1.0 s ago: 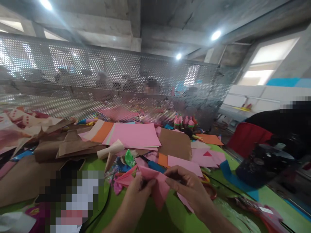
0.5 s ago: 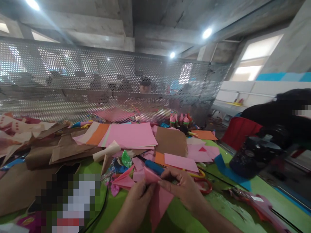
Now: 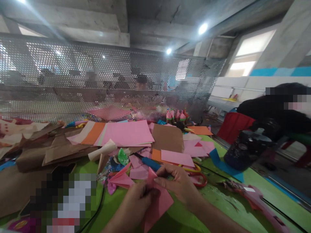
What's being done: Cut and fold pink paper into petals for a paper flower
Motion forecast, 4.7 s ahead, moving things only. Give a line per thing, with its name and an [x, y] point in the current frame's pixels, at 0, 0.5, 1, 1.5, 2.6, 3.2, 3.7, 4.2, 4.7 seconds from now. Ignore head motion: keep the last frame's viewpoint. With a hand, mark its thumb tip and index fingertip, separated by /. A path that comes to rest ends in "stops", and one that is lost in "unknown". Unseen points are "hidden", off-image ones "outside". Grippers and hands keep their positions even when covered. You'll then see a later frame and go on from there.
pink paper sheet folded into a triangle: [157, 199] [159, 208] [157, 205] [148, 180] [150, 174] [144, 178] [144, 170] stops
left hand: [156, 191]/[157, 194] [159, 201]/[161, 204] [158, 198]/[160, 200] [149, 172]/[149, 174] [151, 174]/[152, 170] [148, 173]/[148, 167] [149, 173]/[151, 173] [146, 169]/[155, 174] [150, 174]/[153, 178]
right hand: [154, 179]/[156, 180] [154, 176]/[156, 181] [155, 173]/[156, 178] [154, 176]/[161, 182] [156, 172]/[163, 178] [159, 177]/[154, 172] [157, 173]/[158, 174] [158, 169]/[160, 172] [156, 172]/[157, 175]

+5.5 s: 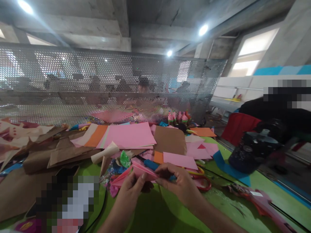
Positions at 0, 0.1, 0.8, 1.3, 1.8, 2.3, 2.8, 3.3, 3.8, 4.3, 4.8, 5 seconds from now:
pink paper sheet folded into a triangle: [144, 172] [144, 171] [143, 171] [140, 176] [144, 177] [145, 173] [147, 180] [149, 180] [148, 183] [143, 183] [144, 171] [143, 171]
left hand: [149, 172]/[149, 176] [148, 171]/[148, 175] [149, 172]/[149, 175] [147, 172]/[146, 175] [144, 169]/[142, 171] [142, 167]/[150, 170] [150, 176]/[147, 175] [149, 176]/[149, 175] [148, 178]/[149, 176] [146, 177]/[149, 174] [148, 172]/[149, 172] [147, 173]/[148, 173]
right hand: [156, 178]/[156, 175] [157, 178]/[156, 174] [157, 178]/[156, 178] [157, 180]/[156, 181] [155, 184]/[156, 187] [157, 177]/[156, 176] [158, 175]/[159, 176] [159, 177]/[161, 177] [159, 177]/[156, 172] [156, 179]/[155, 176] [156, 178]/[153, 169] [156, 178]/[152, 174]

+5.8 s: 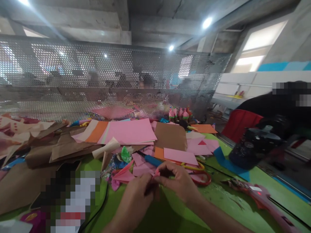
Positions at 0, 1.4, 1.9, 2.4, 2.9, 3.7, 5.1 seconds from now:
pink paper sheet folded into a triangle: [156, 177] [153, 161] [162, 169] [161, 176] [157, 165] [161, 165] [164, 166]
left hand: [149, 190]/[153, 194] [148, 167]/[151, 178] [151, 170]/[147, 178] [151, 169]/[148, 179] [155, 172]/[154, 177] [153, 178]/[158, 176] [152, 170]/[153, 181]
right hand: [154, 177]/[157, 175] [163, 164]/[164, 166] [162, 169]/[163, 167] [159, 173]/[157, 172] [157, 174]/[157, 173] [162, 166]/[163, 165] [165, 161]/[168, 163]

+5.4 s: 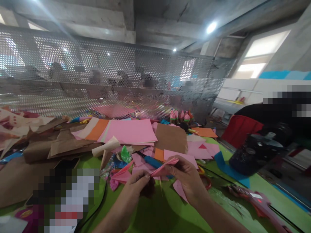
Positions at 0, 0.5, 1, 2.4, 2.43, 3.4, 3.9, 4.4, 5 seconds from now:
pink paper sheet folded into a triangle: [164, 168] [164, 169] [164, 169] [158, 170] [156, 168] [162, 163] [163, 160] [162, 161] [162, 180]
left hand: [153, 174]/[152, 183] [151, 173]/[152, 181] [152, 177]/[155, 185] [150, 178]/[152, 186] [150, 178]/[151, 186] [154, 177]/[153, 184] [152, 172]/[153, 182] [152, 172]/[152, 182] [153, 184]/[152, 195]
right hand: [166, 165]/[168, 166] [165, 167]/[167, 167] [165, 166]/[167, 169] [163, 167]/[161, 171] [161, 170]/[160, 173] [163, 165]/[166, 171] [164, 164]/[165, 167] [164, 165]/[166, 168] [160, 172]/[162, 171]

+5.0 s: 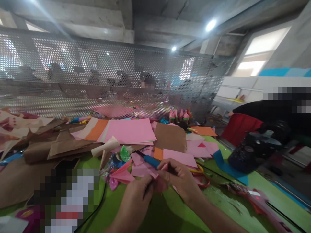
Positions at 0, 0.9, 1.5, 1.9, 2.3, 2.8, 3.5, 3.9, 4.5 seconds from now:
pink paper sheet folded into a triangle: [160, 179] [141, 159] [111, 149] [139, 166] [145, 173] [136, 160] [153, 169] [149, 165] [149, 165]
small folded pink paper petal: [122, 173] [122, 173] [119, 177] [143, 176] [154, 174] [152, 169] [156, 173] [151, 170] [150, 171]
left hand: [152, 183]/[151, 193] [137, 162]/[136, 166] [109, 149]/[110, 152] [137, 165]/[137, 168] [146, 170]/[142, 177] [134, 161]/[133, 162] [141, 172]/[149, 162] [142, 169]/[140, 155] [141, 171]/[142, 161]
right hand: [158, 171]/[160, 170] [172, 175]/[167, 165] [135, 175]/[132, 175] [150, 169]/[146, 167] [154, 169]/[151, 164] [159, 165]/[162, 167] [154, 171]/[154, 168] [152, 170]/[154, 165] [158, 164]/[159, 167]

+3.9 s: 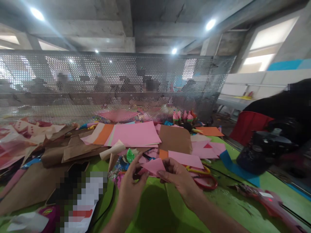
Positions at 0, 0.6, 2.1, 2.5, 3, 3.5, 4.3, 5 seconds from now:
left hand: [148, 171]/[145, 157] [147, 173]/[147, 163] [149, 172]/[149, 164] [149, 171]/[148, 164] [146, 169]/[146, 163] [146, 170]/[145, 163] [151, 174]/[150, 166] [153, 176]/[155, 170]
right hand: [157, 171]/[159, 166] [163, 166]/[164, 169] [163, 166]/[164, 170] [163, 167]/[163, 171] [164, 167]/[161, 167] [164, 168]/[167, 174] [163, 166]/[163, 167] [160, 172]/[159, 174]

